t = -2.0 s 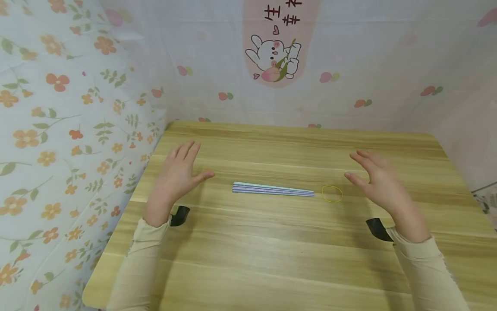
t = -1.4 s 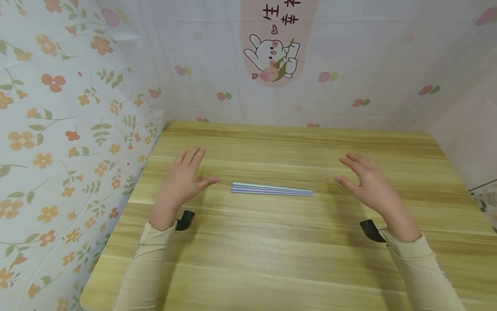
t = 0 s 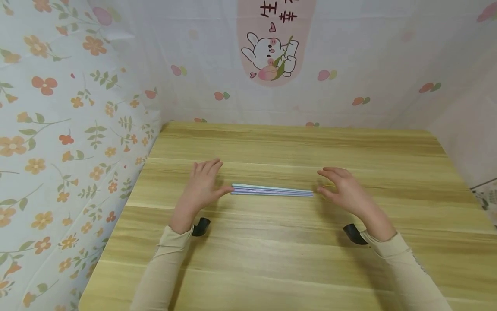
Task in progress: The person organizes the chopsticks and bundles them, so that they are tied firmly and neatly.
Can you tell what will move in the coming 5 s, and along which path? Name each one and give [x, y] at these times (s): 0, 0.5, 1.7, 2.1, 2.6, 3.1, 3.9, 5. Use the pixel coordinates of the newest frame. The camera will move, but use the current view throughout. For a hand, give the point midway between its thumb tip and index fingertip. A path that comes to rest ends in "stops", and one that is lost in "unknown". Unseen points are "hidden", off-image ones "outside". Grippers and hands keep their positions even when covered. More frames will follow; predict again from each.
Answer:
left hand: [229, 176] [237, 179] [246, 188] [247, 189] [245, 191] [246, 192] [247, 194] [250, 192]
right hand: [322, 182] [314, 186] [303, 194] [304, 195] [304, 196] [305, 196] [305, 195] [301, 194]

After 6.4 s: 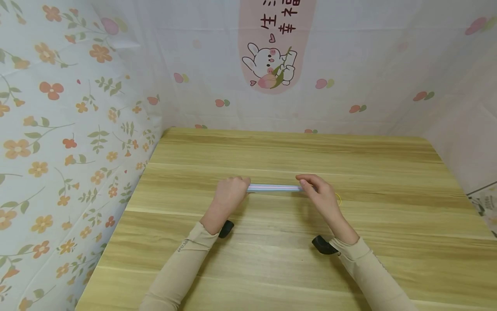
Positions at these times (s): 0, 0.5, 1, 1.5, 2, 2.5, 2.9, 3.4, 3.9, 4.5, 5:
yellow rubber band: [339, 199] [339, 199] [339, 199] [339, 199] [339, 199] [328, 197] [328, 197] [327, 199] [332, 196] [326, 190] [312, 188]
left hand: [248, 192] [247, 190] [245, 189] [243, 188] [241, 183] [241, 180] [240, 179] [240, 180] [239, 182] [242, 186] [243, 186]
right hand: [302, 179] [304, 176] [306, 175] [319, 185] [332, 199] [333, 208] [334, 207] [334, 204] [341, 189] [334, 183] [322, 185]

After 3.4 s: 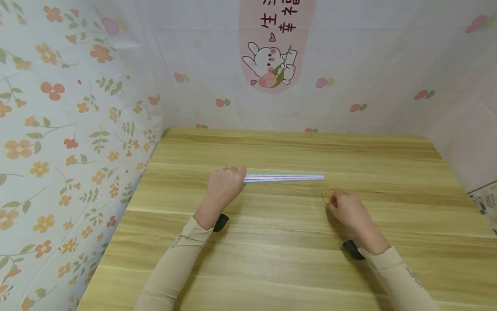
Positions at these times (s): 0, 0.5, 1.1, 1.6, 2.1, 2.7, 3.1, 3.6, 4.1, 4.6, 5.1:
yellow rubber band: [328, 198] [333, 194] [327, 188] [313, 186] [303, 185] [301, 187] [299, 191] [301, 189] [305, 185] [310, 181] [311, 179]
right hand: [335, 203] [342, 188] [334, 182] [323, 184] [308, 190] [307, 193] [300, 207] [304, 189] [318, 180] [320, 174] [312, 179]

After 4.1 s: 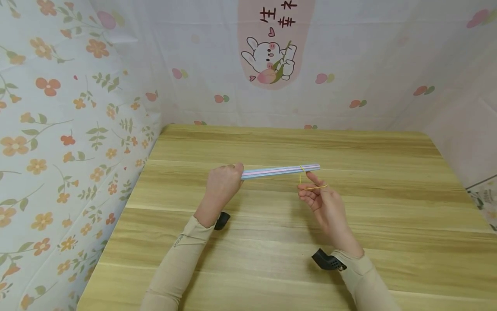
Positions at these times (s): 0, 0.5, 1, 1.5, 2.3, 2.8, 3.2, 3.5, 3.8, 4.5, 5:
right hand: [317, 177] [320, 170] [311, 176] [310, 180] [313, 186] [305, 197] [305, 184] [317, 175] [318, 172] [316, 173] [312, 176]

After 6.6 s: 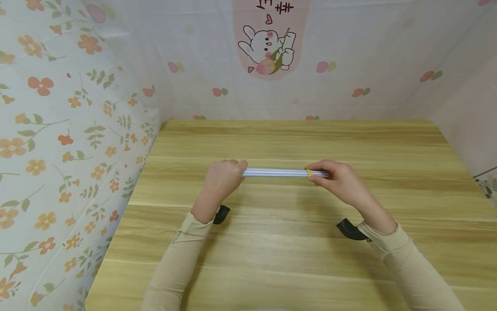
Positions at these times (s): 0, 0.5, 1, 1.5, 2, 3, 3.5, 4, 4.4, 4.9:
yellow rubber band: [309, 175] [307, 173] [305, 173] [305, 172] [304, 173] [302, 176] [301, 176] [299, 172] stops
right hand: [312, 175] [304, 174] [302, 174] [312, 176] [308, 176] [299, 179] [296, 178] [306, 177] [300, 177] [294, 173]

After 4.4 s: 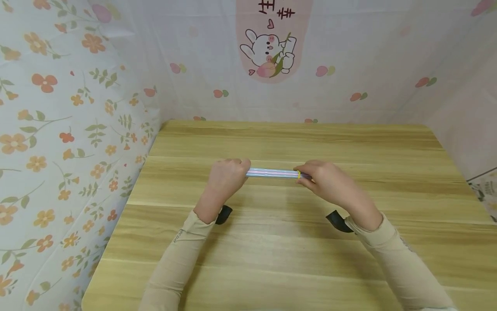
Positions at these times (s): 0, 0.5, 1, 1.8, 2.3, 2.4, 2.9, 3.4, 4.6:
right hand: [300, 178] [294, 174] [288, 174] [303, 178] [297, 178] [294, 176] [284, 174] [291, 173] [283, 174]

